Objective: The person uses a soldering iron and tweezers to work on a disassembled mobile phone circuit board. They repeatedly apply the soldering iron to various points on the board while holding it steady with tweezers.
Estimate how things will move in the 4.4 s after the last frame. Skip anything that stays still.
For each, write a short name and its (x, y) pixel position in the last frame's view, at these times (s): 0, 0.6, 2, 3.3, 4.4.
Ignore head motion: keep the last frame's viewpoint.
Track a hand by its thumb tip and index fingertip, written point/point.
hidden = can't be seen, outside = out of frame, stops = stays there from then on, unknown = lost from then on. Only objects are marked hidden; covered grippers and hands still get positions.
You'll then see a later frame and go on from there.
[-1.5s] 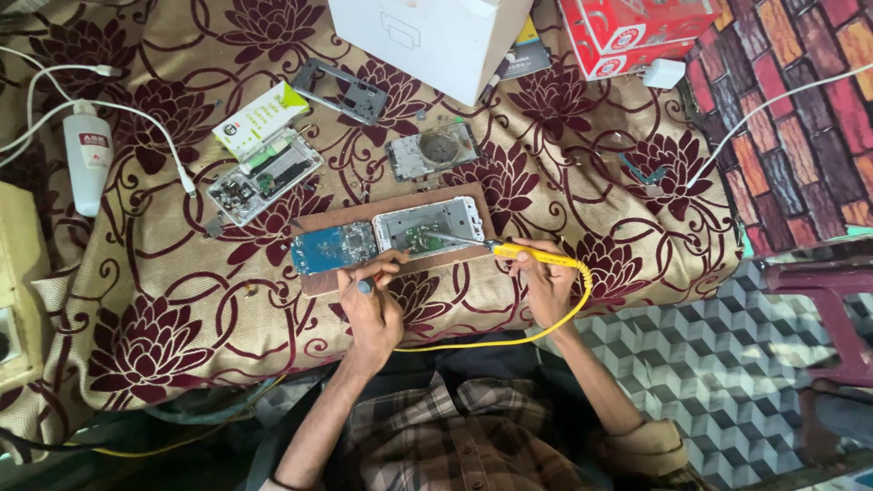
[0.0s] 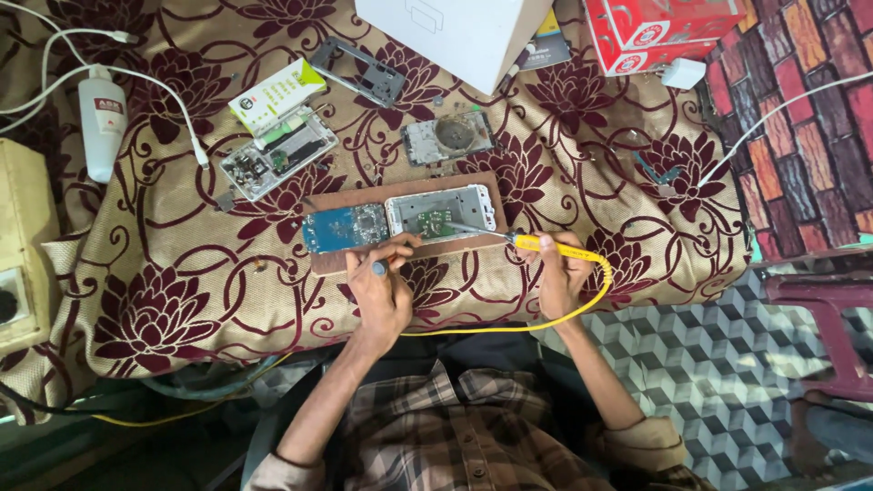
yellow soldering iron: (528, 243) (524, 243) (550, 233) (536, 254) (551, 239)
right hand: (543, 239)/(536, 241) (541, 240)/(533, 234) (581, 227)/(564, 239) (561, 256)/(551, 251) (579, 237)/(560, 239)

